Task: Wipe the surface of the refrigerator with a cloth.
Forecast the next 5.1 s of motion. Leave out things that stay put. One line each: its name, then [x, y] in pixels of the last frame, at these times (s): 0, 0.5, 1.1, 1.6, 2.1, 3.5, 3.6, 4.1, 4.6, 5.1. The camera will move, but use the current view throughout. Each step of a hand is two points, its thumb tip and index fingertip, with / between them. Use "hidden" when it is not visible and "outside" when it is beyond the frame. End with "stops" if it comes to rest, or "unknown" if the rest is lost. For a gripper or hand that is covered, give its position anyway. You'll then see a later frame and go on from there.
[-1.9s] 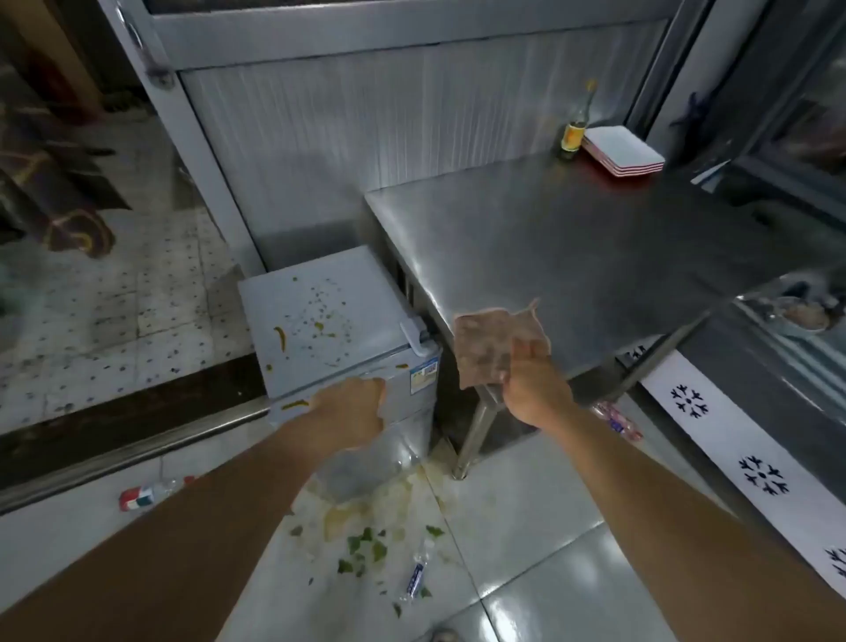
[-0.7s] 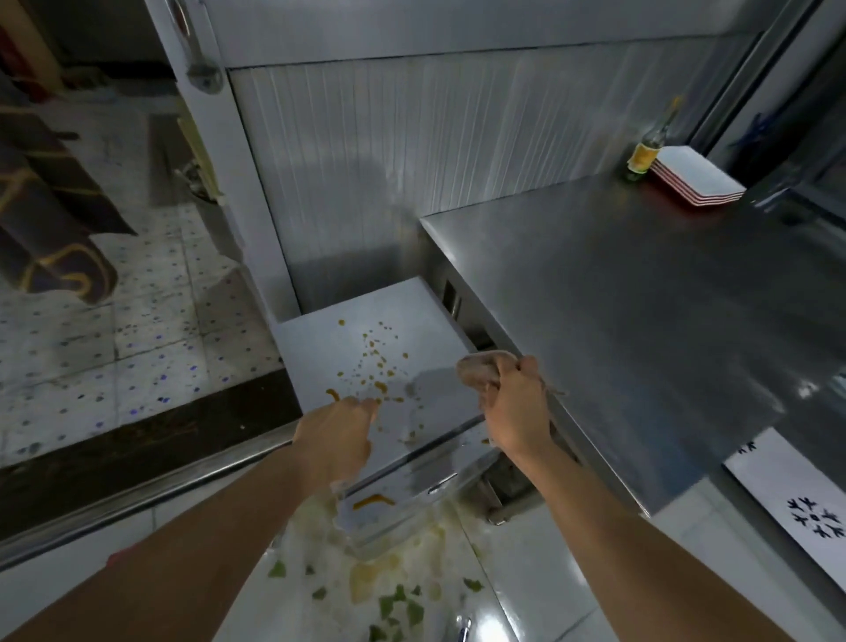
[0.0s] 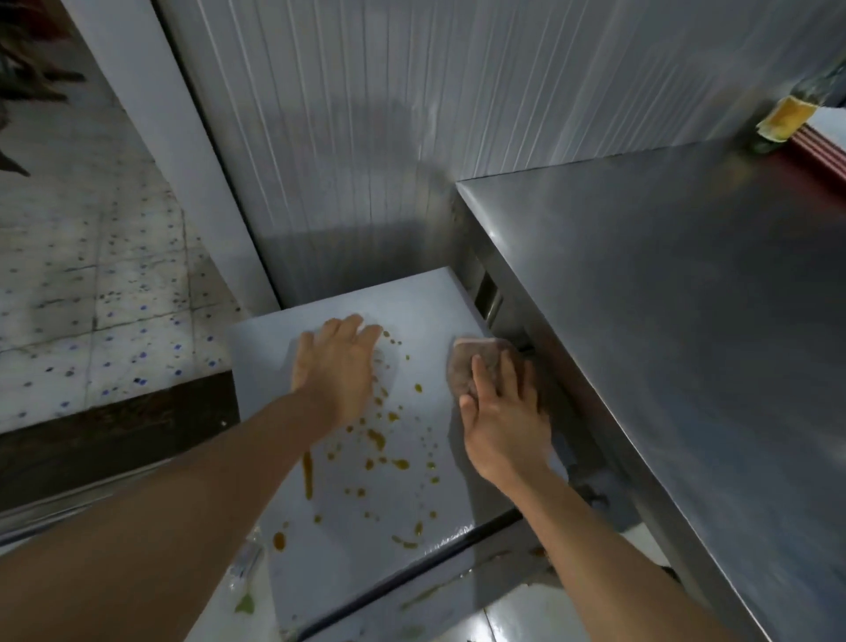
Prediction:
brown cleaning cloth: [481, 365] [438, 278] [420, 278] [412, 285] [427, 295] [291, 322] [277, 323] [252, 325] [311, 366] [378, 409]
left hand: [361, 356]/[376, 313] [344, 348]/[359, 334] [294, 345]/[316, 314] [283, 367]/[300, 323] [285, 365]/[299, 321] [252, 407]/[244, 365] [235, 415]/[233, 375] [190, 423]/[191, 373] [217, 418]/[220, 369] [271, 431]/[284, 375]
right hand: [464, 394]/[476, 352] [430, 295]/[437, 267] [412, 296]/[409, 265] [403, 295]/[405, 269] [428, 308]/[420, 293] [271, 350]/[263, 307] [261, 351]/[250, 313] [221, 357]/[206, 328] [291, 405]/[284, 357] [352, 458]/[341, 408]

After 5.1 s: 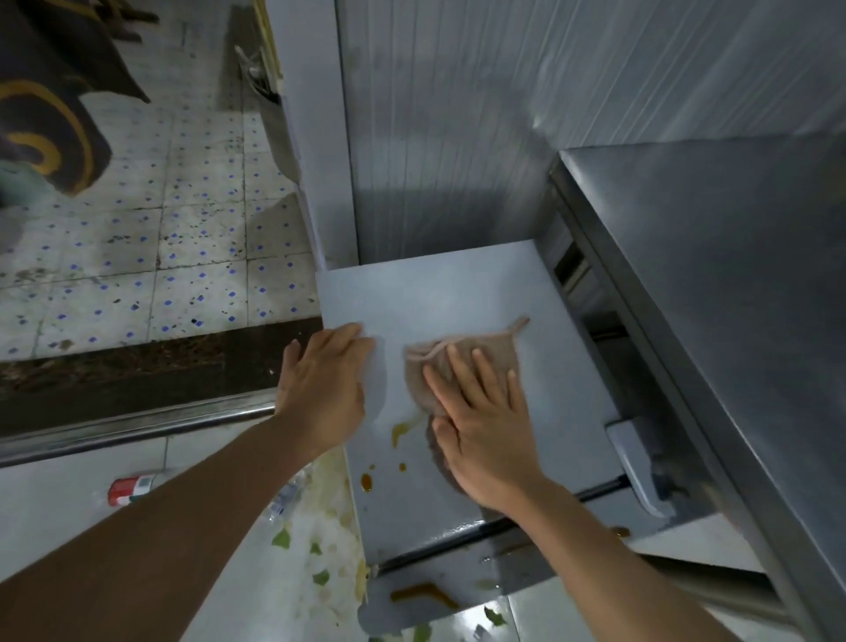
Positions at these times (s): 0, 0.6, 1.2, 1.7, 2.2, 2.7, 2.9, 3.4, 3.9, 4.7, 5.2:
brown cleaning cloth: [463, 372] [505, 419] [418, 412] [384, 426] [383, 451] [560, 382] [468, 457] [590, 488] [605, 464] [624, 452] [629, 471]
left hand: [357, 379]/[372, 328] [339, 421]/[376, 375] [296, 407]/[355, 354] [282, 394]/[321, 332] [271, 420]/[316, 355] [330, 448]/[365, 388] [343, 465]/[372, 398] [367, 485]/[403, 431] [393, 491]/[413, 430] [400, 491]/[410, 442] [373, 517]/[400, 465]
right hand: [435, 415]/[424, 367] [488, 458]/[475, 410] [405, 463]/[389, 410] [351, 486]/[344, 433] [351, 532]/[334, 468] [530, 400]/[547, 356] [434, 509]/[432, 435] [557, 530]/[565, 463] [584, 520]/[594, 458] [606, 487]/[610, 422] [608, 516]/[609, 447]

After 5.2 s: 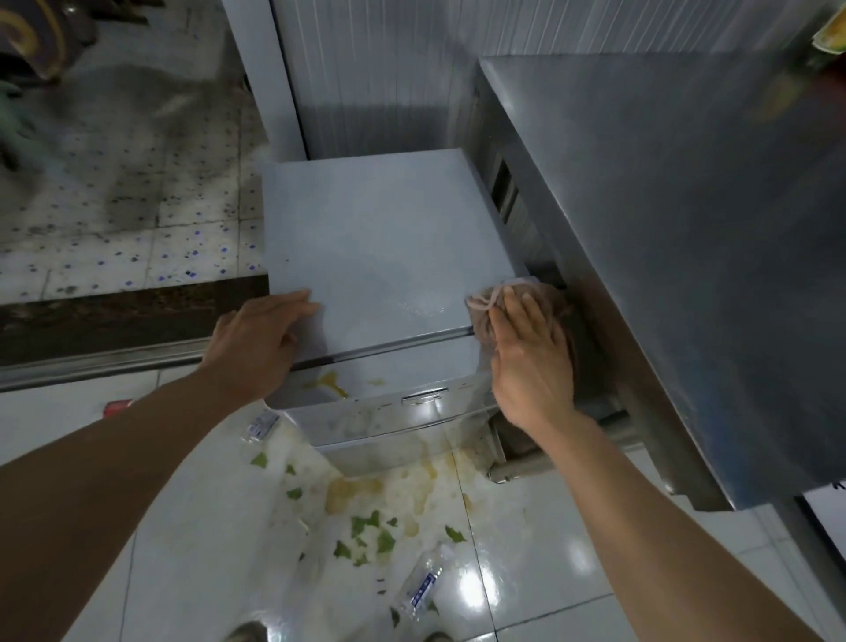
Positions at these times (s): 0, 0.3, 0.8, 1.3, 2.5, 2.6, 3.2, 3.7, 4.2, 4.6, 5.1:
brown cleaning cloth: [513, 310] [407, 343] [400, 336] [372, 353] [506, 332] [506, 332] [505, 339] [517, 355] [523, 374] [460, 401] [472, 391]
left hand: [287, 335]/[315, 300] [266, 328]/[311, 298] [238, 341]/[288, 300] [246, 347]/[280, 295] [364, 401]/[341, 336] [367, 400]/[338, 339] [369, 392]/[337, 337] [386, 410]/[378, 367] [348, 414]/[346, 373] [287, 405]/[295, 383] [271, 411]/[290, 392]
right hand: [495, 351]/[497, 290] [363, 375]/[374, 317] [362, 349]/[372, 296] [353, 399]/[348, 355] [479, 380]/[485, 316] [478, 381]/[484, 318] [474, 375]/[487, 325] [491, 371]/[509, 336] [497, 383]/[510, 354] [416, 403]/[440, 379] [439, 389]/[467, 368]

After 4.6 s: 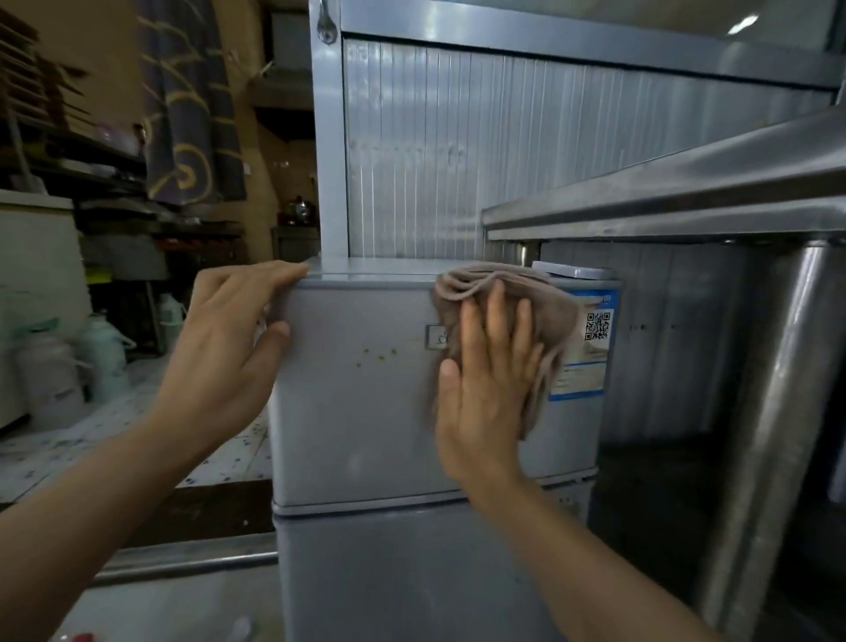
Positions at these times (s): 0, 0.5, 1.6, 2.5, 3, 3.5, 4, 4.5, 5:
brown cleaning cloth: [505, 334] [520, 336] [331, 475] [499, 362] [476, 392] [584, 357] [571, 428] [529, 429] [361, 407]
left hand: [274, 323]/[297, 264] [252, 321]/[289, 261] [196, 426]/[205, 356] [298, 381]/[275, 355] [294, 379]/[276, 365] [293, 378]/[275, 359] [289, 458]/[283, 443] [291, 466]/[286, 469] [205, 541]/[215, 494]
right hand: [445, 354]/[473, 288] [476, 353]/[506, 289] [291, 531]/[263, 487] [462, 378]/[483, 320] [435, 423]/[462, 352] [551, 370]/[605, 323] [515, 436]/[571, 385] [484, 448]/[529, 385] [299, 435]/[296, 367]

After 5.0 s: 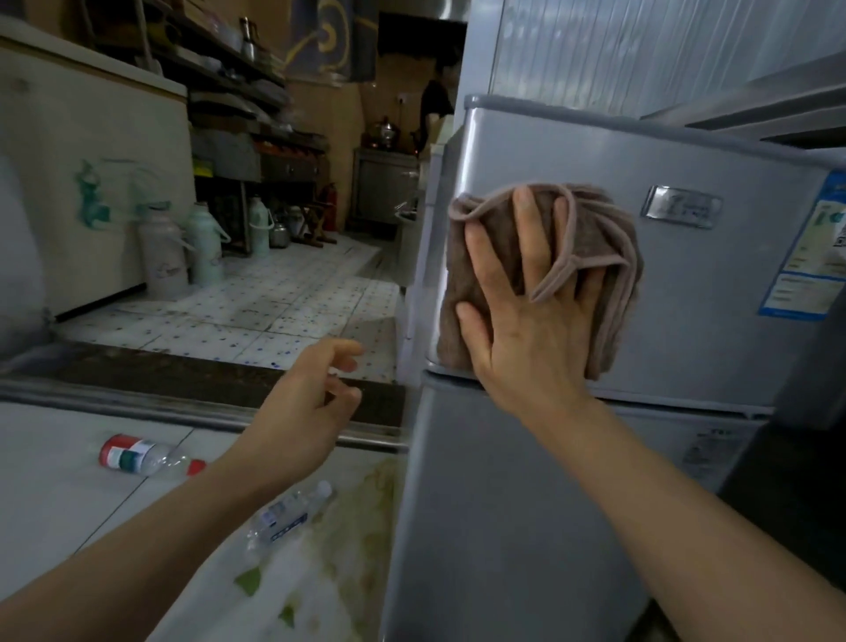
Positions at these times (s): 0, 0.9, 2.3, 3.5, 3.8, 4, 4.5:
brown cleaning cloth: [542, 275] [655, 424] [696, 497] [541, 426] [480, 494] [487, 440] [441, 523]
left hand: [356, 382]/[368, 342] [409, 396]/[408, 365] [436, 433]/[417, 425] [396, 475]/[414, 454] [381, 499]/[390, 457] [360, 506]/[366, 461] [333, 541]/[333, 498]
right hand: [464, 297]/[478, 220] [599, 441]/[604, 399] [653, 496]/[723, 465] [496, 450]/[488, 406] [441, 518]/[412, 480] [440, 471]/[413, 418] [415, 568]/[393, 531]

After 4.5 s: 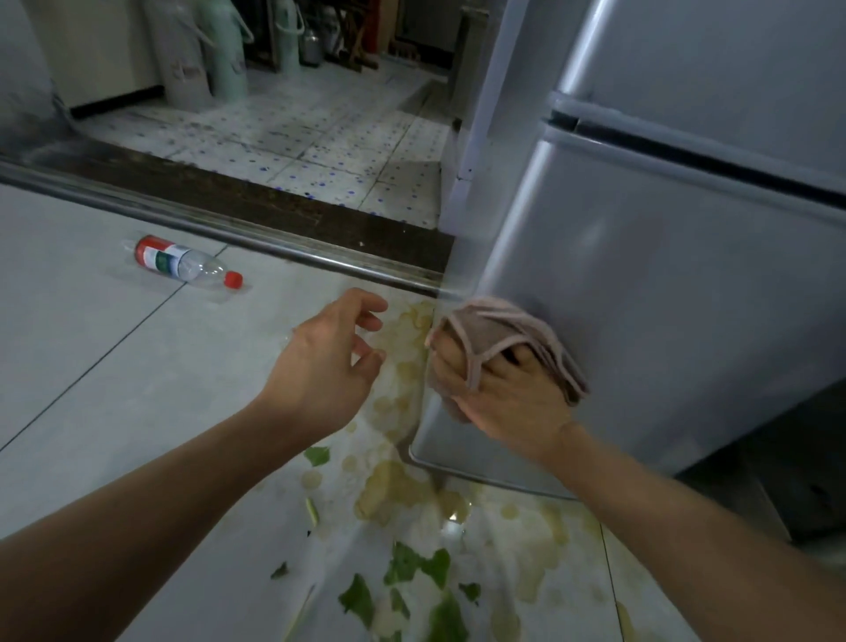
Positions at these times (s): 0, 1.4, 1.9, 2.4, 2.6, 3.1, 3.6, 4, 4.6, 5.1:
brown cleaning cloth: [500, 351] [583, 482] [530, 482] [579, 520] [690, 442] [553, 363] [648, 350] [710, 380] [771, 401] [780, 412]
left hand: [383, 346]/[386, 302] [580, 419]/[583, 437] [496, 388]/[476, 399] [546, 453]/[521, 436] [527, 395]/[501, 329] [486, 324]/[471, 287] [485, 346]/[463, 313] [485, 344]/[467, 317] [472, 366]/[457, 347] [469, 366]/[453, 349]
right hand: [466, 389]/[444, 352] [578, 490]/[617, 377] [578, 497]/[612, 384] [606, 520]/[640, 527] [711, 454]/[726, 398] [553, 384]/[539, 372] [654, 369]/[657, 354] [750, 387]/[731, 382] [736, 425]/[794, 403] [758, 420]/[826, 401]

